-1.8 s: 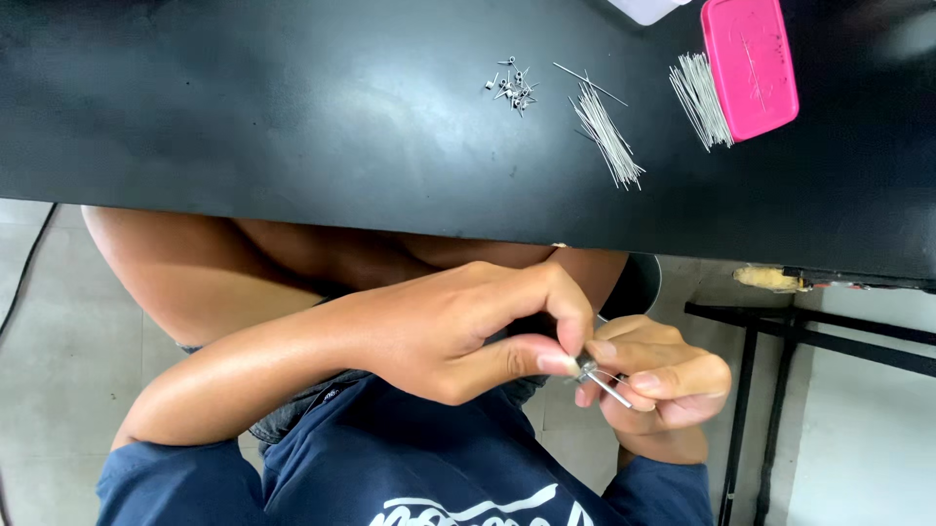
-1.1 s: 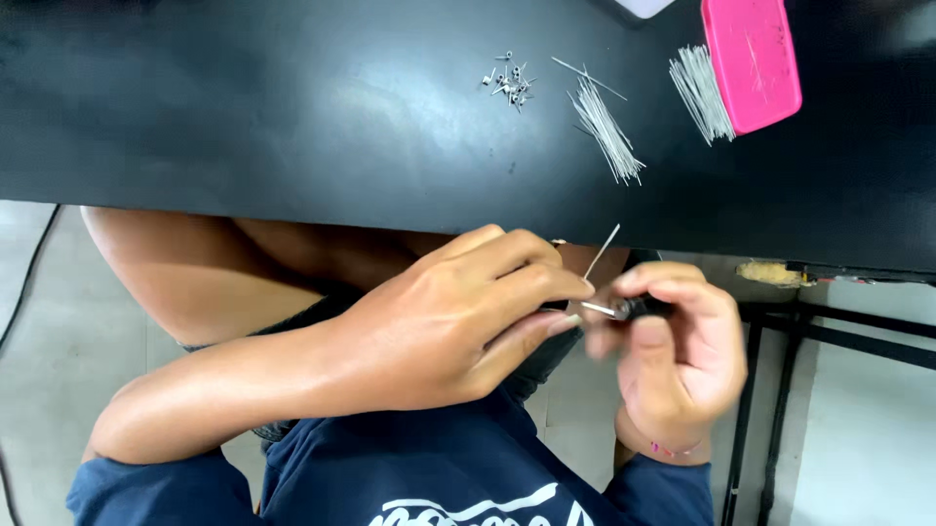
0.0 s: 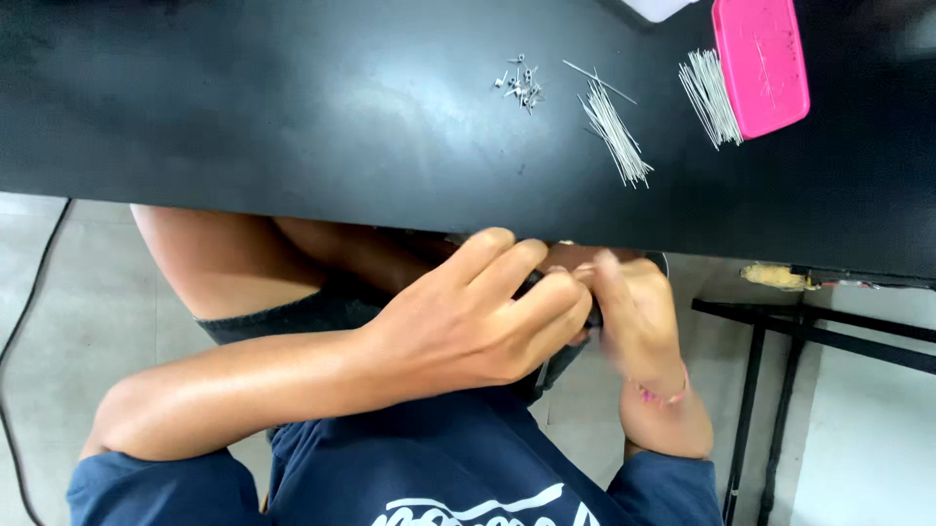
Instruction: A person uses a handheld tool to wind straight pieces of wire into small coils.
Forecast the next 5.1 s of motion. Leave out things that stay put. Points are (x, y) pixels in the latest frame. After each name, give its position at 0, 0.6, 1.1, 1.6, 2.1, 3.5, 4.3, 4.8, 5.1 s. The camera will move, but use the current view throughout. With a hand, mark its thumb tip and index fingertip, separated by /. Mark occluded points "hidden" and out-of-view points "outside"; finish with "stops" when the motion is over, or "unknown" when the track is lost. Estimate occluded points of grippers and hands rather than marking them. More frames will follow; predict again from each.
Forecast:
black-handled coiling tool with metal rod: (528, 281) (515, 246) (536, 262) (541, 269) (535, 270) (529, 271) (513, 258) (528, 271) (538, 293)
black winding cap: (594, 314) (599, 300) (606, 308) (613, 317) (613, 323) (608, 331) (598, 318) (614, 325) (616, 319)
left hand: (582, 296)/(545, 301) (543, 243)/(553, 271) (567, 257)/(574, 275) (562, 254)/(567, 277) (567, 269)/(555, 301) (566, 270)/(563, 292) (553, 268)/(561, 278) (559, 264)/(557, 290) (597, 356)/(622, 324)
right hand: (599, 250)/(585, 328) (579, 310)/(611, 308) (633, 310)/(611, 258) (596, 336)/(625, 267) (640, 292)/(646, 253) (627, 341)/(607, 281) (579, 328)/(609, 317) (603, 340)/(602, 275) (661, 289)/(585, 241)

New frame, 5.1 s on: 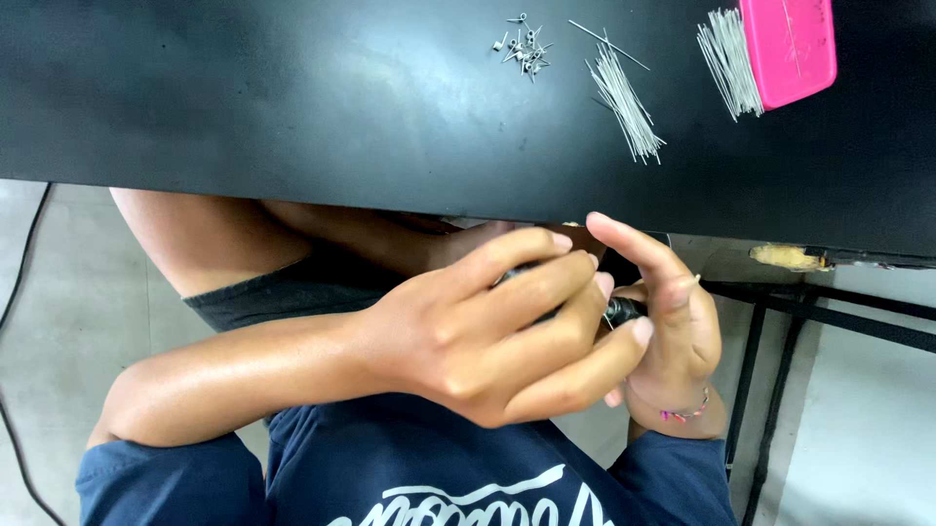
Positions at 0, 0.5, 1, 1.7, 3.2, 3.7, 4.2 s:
black-handled coiling tool with metal rod: (538, 289) (532, 252) (500, 67) (557, 219) (558, 278) (566, 295) (558, 300)
black winding cap: (624, 313) (712, 230) (659, 153) hidden (631, 243) (632, 308) (605, 308)
thin silver wire piece: hidden hidden hidden (628, 258) (608, 221) (611, 238) hidden
left hand: (607, 364)/(636, 325) (543, 280)/(551, 225) (536, 98)/(481, 51) (556, 239)/(556, 212) (553, 291)/(592, 264) (567, 307)/(593, 287) (563, 294)/(570, 297)
right hand: (677, 281)/(591, 225) (701, 243)/(744, 222) (650, 107)/(646, 122) (665, 291)/(656, 277) (640, 266)/(645, 221) (645, 324)/(646, 305) (625, 280)/(612, 310)

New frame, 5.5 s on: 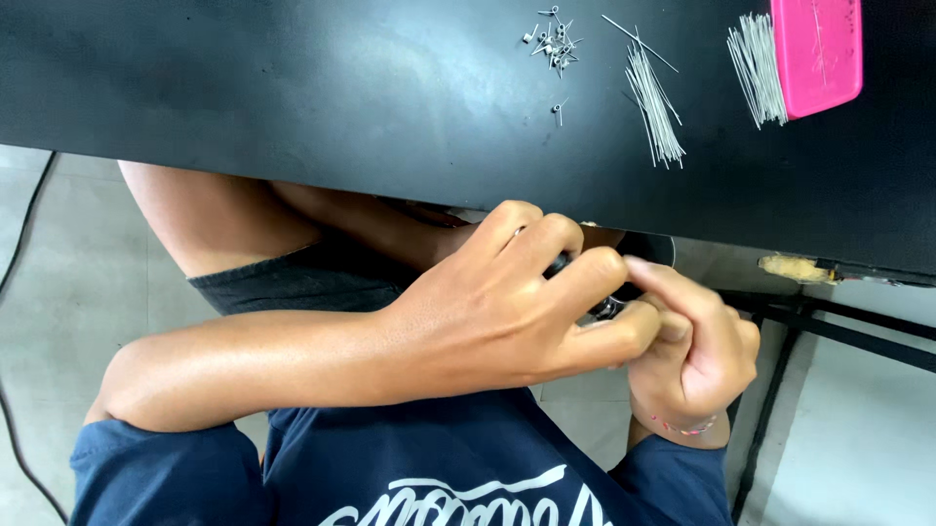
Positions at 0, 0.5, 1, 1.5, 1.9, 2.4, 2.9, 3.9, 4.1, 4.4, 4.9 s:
black-handled coiling tool with metal rod: (559, 266) (551, 265) (554, 265) (555, 278) (538, 253) (553, 270) (547, 260) (550, 287) (548, 294) (553, 283) (575, 235)
black winding cap: (611, 310) (638, 330) (637, 331) (629, 322) (624, 316) (639, 336) (638, 328) (640, 328) (645, 345) (722, 273) (693, 147)
left hand: (596, 266)/(632, 298) (603, 269)/(603, 281) (619, 289)/(574, 315) (592, 273)/(587, 314) (585, 264)/(601, 267) (588, 268)/(576, 303) (585, 265)/(590, 288) (630, 346)/(656, 334) (629, 379)/(650, 360) (553, 310)/(564, 265) (560, 106)/(537, 4)
right hand: (673, 305)/(636, 264) (658, 387)/(628, 251) (672, 315)/(658, 250) (649, 346)/(611, 255) (594, 325)/(628, 304) (629, 359)/(647, 282) (606, 337)/(651, 284) (691, 307)/(604, 242) (697, 338)/(627, 255) (723, 283)/(768, 269) (678, 104)/(683, 122)

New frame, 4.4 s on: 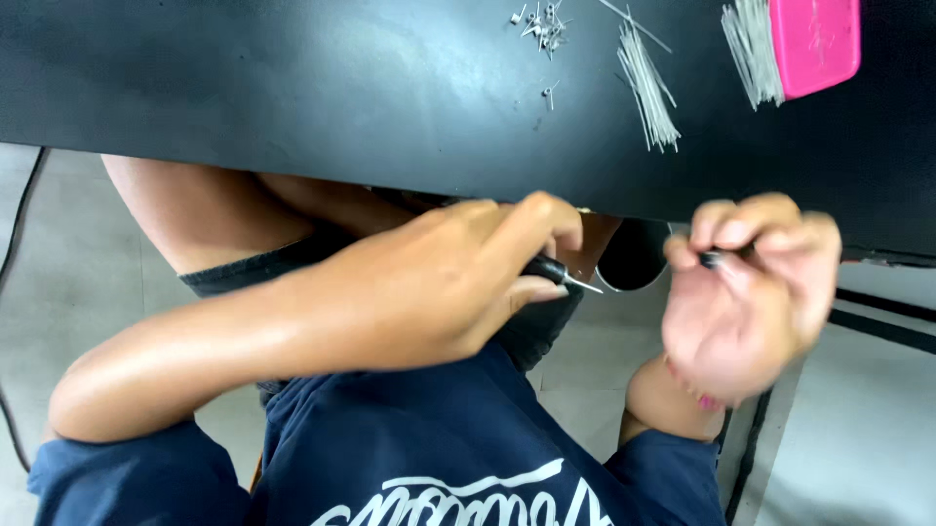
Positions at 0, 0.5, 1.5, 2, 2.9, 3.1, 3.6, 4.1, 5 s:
black-handled coiling tool with metal rod: (547, 270) (568, 221) (618, 105) (619, 309) (625, 316) (611, 240) (602, 255) (579, 242) (546, 218)
black winding cap: (720, 256) (689, 127) (707, 233) (689, 266) (659, 321) (673, 223) (674, 278) (652, 275) (636, 289)
thin silver wire piece: hidden hidden (642, 193) (644, 320) (672, 218) (681, 187) (653, 201) (655, 187) (662, 271)
left hand: (548, 298)/(558, 252) (551, 89)/outside (617, 157)/(595, 171) (605, 276)/(593, 267) (613, 323)/(660, 338) (607, 250)/(648, 225) (604, 270)/(627, 249) (599, 271)/(637, 246) (586, 217)/(603, 237)
right hand: (721, 266)/(767, 250) (672, 84)/(678, 102) (683, 200)/(671, 216) (696, 325)/(700, 318) (628, 334)/(663, 334) (708, 204)/(691, 207) (661, 291)/(681, 271) (629, 295)/(674, 252) (616, 300)/(646, 276)

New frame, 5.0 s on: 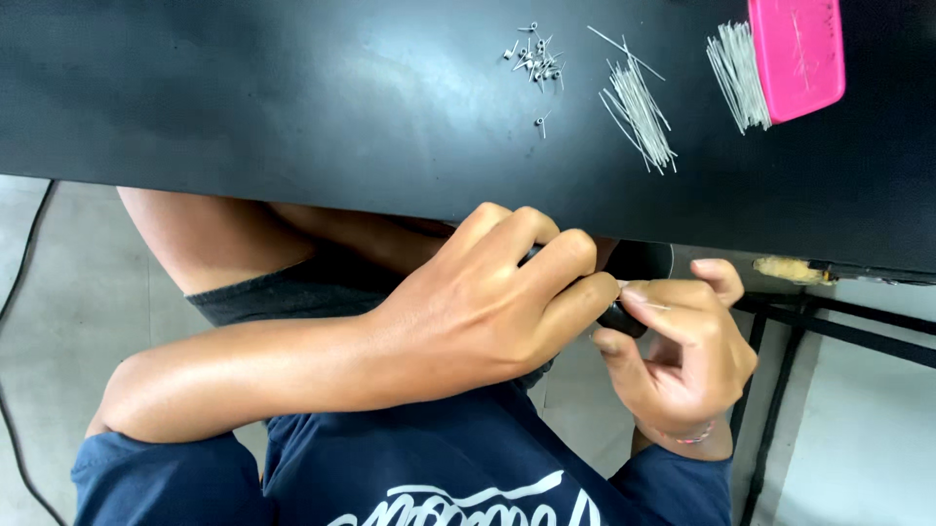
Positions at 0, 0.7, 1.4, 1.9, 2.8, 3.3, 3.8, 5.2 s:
black-handled coiling tool with metal rod: (531, 254) (548, 271) (535, 259) (544, 279) (530, 268) (534, 274) (525, 262) (564, 290)
black winding cap: (622, 319) (630, 334) (615, 319) (622, 343) (621, 327) (626, 334) (615, 325) (678, 310)
thin silver wire piece: (643, 304) (632, 313) (621, 321) hidden hidden hidden hidden hidden
left hand: (568, 254)/(585, 273) (588, 272)/(580, 300) (572, 264)/(584, 275) (578, 278)/(572, 310) (565, 276)/(559, 315) (573, 272)/(567, 293) (548, 259)/(560, 294) (573, 321)/(582, 256)
right hand: (602, 330)/(632, 305) (654, 340)/(624, 276) (593, 316)/(628, 333) (646, 341)/(618, 278) (639, 334)/(694, 271) (602, 331)/(613, 276) (599, 340)/(630, 329) (673, 309)/(649, 282)

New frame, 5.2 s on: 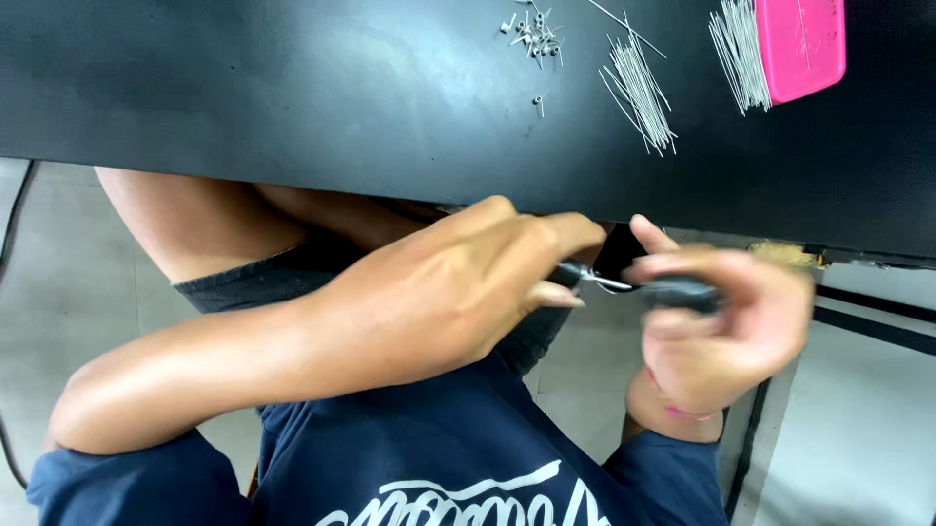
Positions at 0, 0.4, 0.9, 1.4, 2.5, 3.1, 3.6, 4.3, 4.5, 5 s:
black-handled coiling tool with metal rod: (567, 273) (549, 175) (526, 54) (593, 178) (569, 331) (587, 278) (582, 295) (557, 262) (536, 236) hidden
black winding cap: (680, 295) (668, 166) (673, 199) (681, 308) hidden (665, 273) (639, 310) (618, 303) (623, 281) (623, 304)
thin silver wire piece: hidden hidden hidden (642, 277) (620, 360) (640, 216) (632, 234) (607, 309) (601, 330) (649, 242)
left hand: (577, 305)/(587, 238) (532, 137)/(517, 46) (593, 131)/(602, 55) (599, 245)/(604, 243) (575, 359)/(600, 341) (588, 294)/(616, 265) (588, 304)/(611, 287) (605, 272)/(576, 278) (576, 236)/(583, 249) (574, 242)/(593, 260)
right hand: (675, 294)/(651, 267) (631, 126)/(658, 104) (638, 152)/(637, 186) (662, 287)/(658, 284) (643, 375)/(650, 362) (679, 292)/(681, 273) (622, 332)/(663, 306) (621, 254)/(571, 274) (617, 300)/(643, 292) (597, 317)/(625, 283)

